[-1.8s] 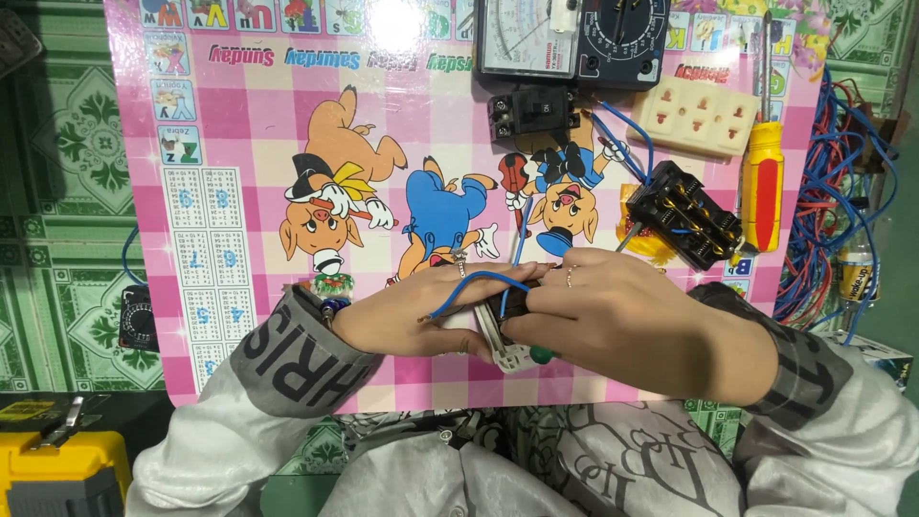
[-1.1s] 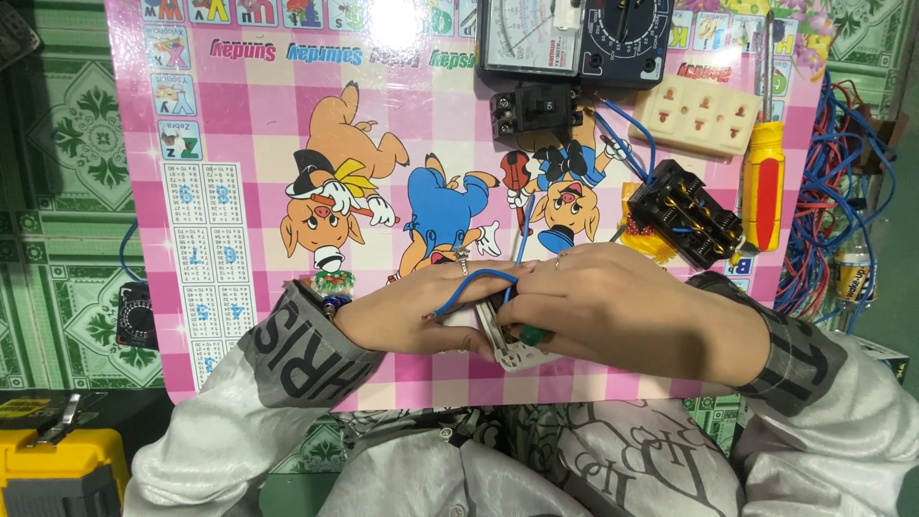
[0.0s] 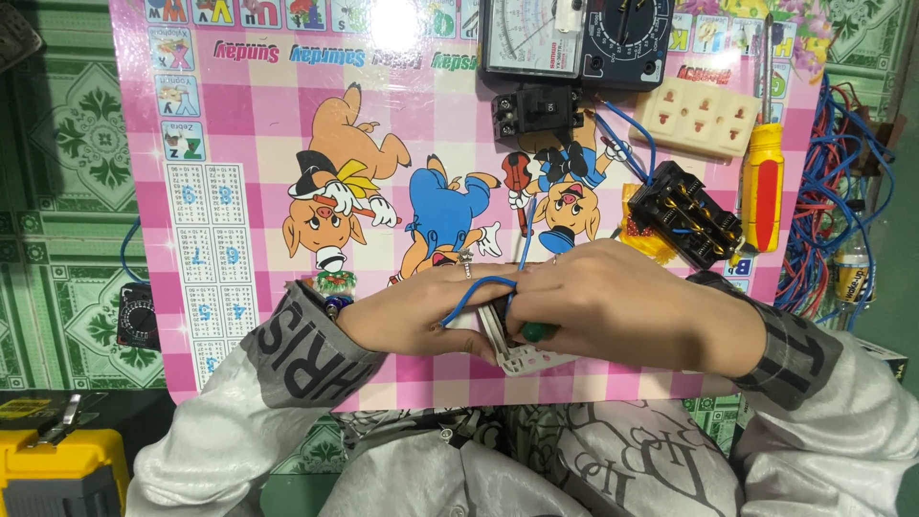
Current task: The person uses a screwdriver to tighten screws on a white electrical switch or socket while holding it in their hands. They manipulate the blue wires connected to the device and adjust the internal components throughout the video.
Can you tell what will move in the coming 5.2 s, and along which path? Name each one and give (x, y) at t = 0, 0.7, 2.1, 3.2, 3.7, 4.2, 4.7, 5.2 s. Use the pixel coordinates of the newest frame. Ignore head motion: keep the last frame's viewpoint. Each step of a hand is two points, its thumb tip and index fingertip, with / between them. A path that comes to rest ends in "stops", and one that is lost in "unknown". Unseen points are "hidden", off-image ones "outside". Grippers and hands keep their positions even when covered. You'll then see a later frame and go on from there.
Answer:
white electrical socket with blue wires: (513, 335) (528, 322) stops
green-handled screwdriver: (537, 332) (607, 308) (583, 382) (579, 393) (572, 393) stops
left hand: (494, 359)/(526, 294) (498, 346)/(539, 276) stops
right hand: (516, 331)/(528, 331) (581, 323)/(566, 275) (604, 418)/(588, 395) (562, 458)/(589, 388) (566, 436)/(576, 404) (564, 429)/(574, 403) (558, 445)/(574, 400) (560, 443)/(574, 401)

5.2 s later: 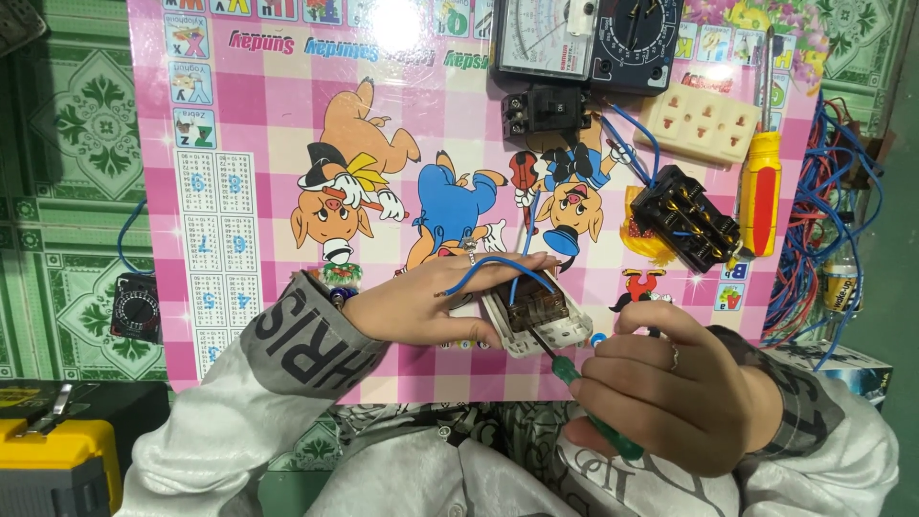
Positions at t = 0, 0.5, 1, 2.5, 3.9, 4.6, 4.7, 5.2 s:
right hand: (566, 432)/(582, 391) (563, 434)/(582, 391) (565, 416)/(574, 376) (565, 417)/(593, 369) (572, 427)/(596, 382) (581, 443)/(582, 385) (601, 443)/(583, 380) (574, 421)/(583, 366)

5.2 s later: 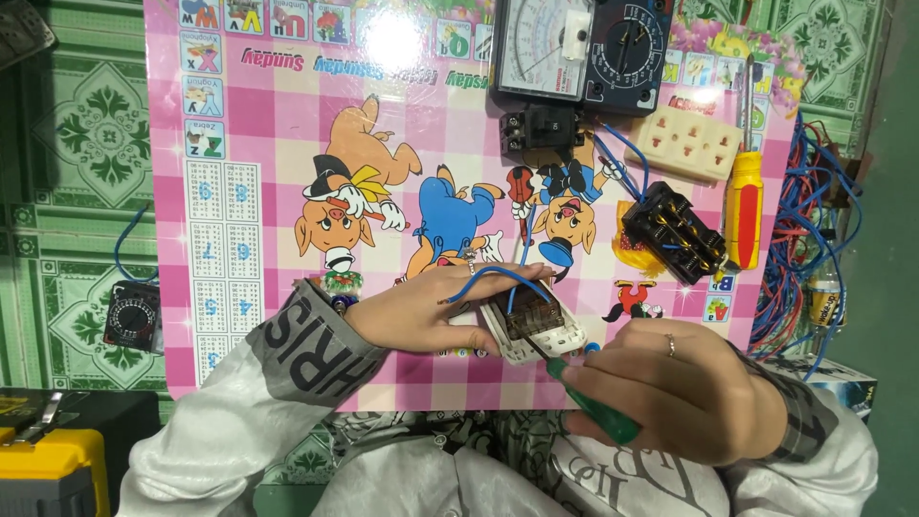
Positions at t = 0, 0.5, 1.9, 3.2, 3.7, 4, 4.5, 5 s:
right hand: (568, 423)/(577, 369) (561, 403)/(570, 365) (568, 409)/(577, 377) (588, 421)/(588, 388) (590, 427)/(595, 393) (575, 426)/(589, 389) (568, 394)/(599, 376) (572, 396)/(588, 376)

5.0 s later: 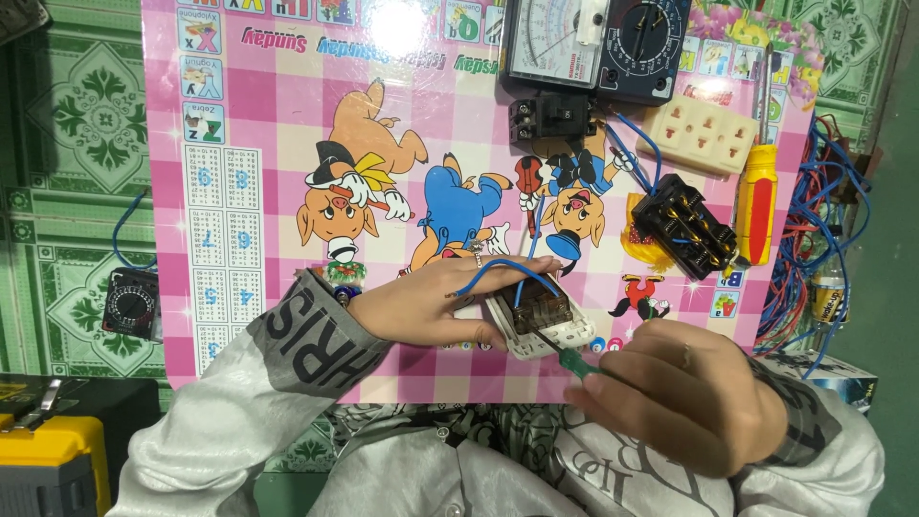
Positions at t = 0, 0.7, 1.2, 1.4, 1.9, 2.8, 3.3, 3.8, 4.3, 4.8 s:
green-handled screwdriver: (587, 375) (580, 387) (579, 394) (588, 383) (597, 386) (575, 389) (578, 385) (577, 393) (577, 390) (581, 384)
right hand: (580, 393)/(598, 373) (588, 438)/(602, 406) (567, 440)/(610, 414) (586, 432)/(623, 392) (615, 422)/(647, 402) (570, 440)/(571, 416) (581, 443)/(578, 412) (580, 438)/(591, 427) (593, 435)/(597, 428) (591, 427)/(615, 415)

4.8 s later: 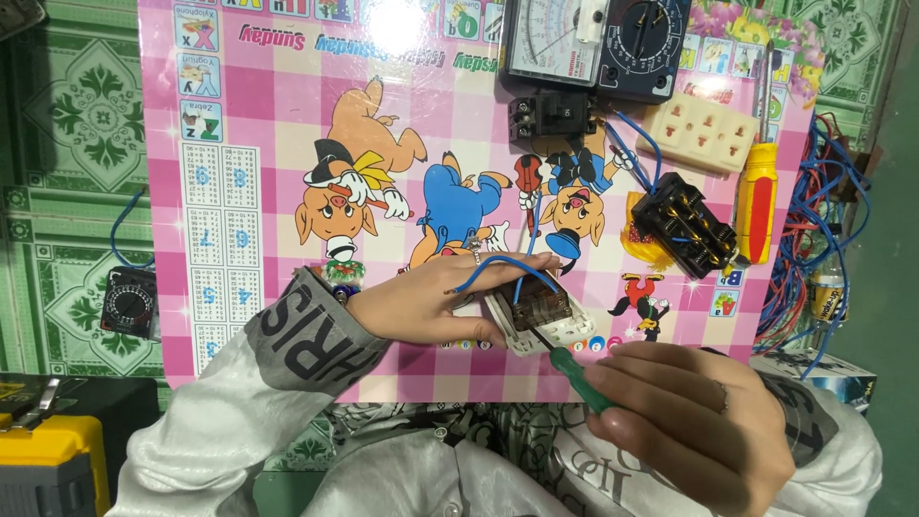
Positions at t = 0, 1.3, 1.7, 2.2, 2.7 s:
right hand: (592, 425)/(616, 413) (568, 423)/(620, 418) (601, 421)/(652, 411) (577, 419)/(617, 418) (621, 445)/(621, 425)

